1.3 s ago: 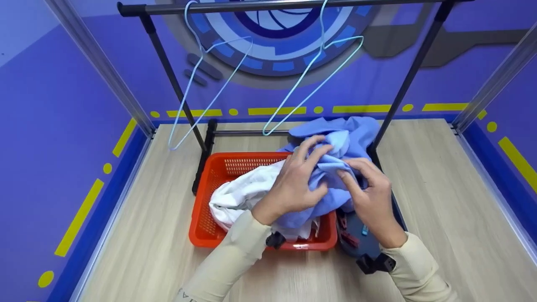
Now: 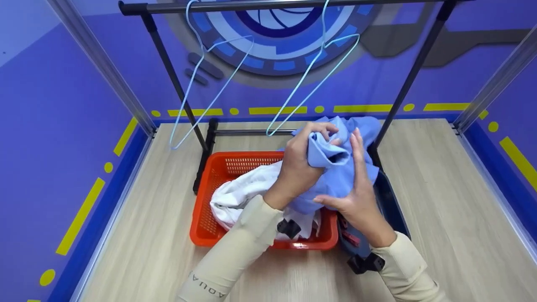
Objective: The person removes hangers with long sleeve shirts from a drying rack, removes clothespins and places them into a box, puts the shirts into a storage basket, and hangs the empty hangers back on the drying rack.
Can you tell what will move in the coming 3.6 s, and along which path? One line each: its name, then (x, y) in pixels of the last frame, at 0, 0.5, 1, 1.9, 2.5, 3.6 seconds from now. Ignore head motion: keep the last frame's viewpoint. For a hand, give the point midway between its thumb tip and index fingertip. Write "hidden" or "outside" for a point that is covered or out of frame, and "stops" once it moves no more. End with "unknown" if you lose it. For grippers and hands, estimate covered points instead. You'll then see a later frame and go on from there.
light blue long-sleeve shirt: (337, 164) (343, 153) (338, 155) (329, 139) (333, 135) (330, 141)
left hand: (337, 146) (348, 147) (351, 155) (291, 137) (280, 156) (313, 158)

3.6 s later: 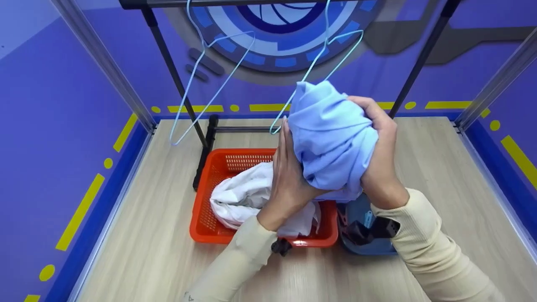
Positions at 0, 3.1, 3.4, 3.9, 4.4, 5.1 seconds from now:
light blue long-sleeve shirt: (331, 138) (261, 151) (274, 169) (273, 183) (269, 190) (265, 184)
left hand: (314, 155) (263, 155) (267, 172) (247, 183) (238, 188) (217, 184)
right hand: (351, 109) (340, 159) (340, 163) (325, 177) (318, 188) (330, 181)

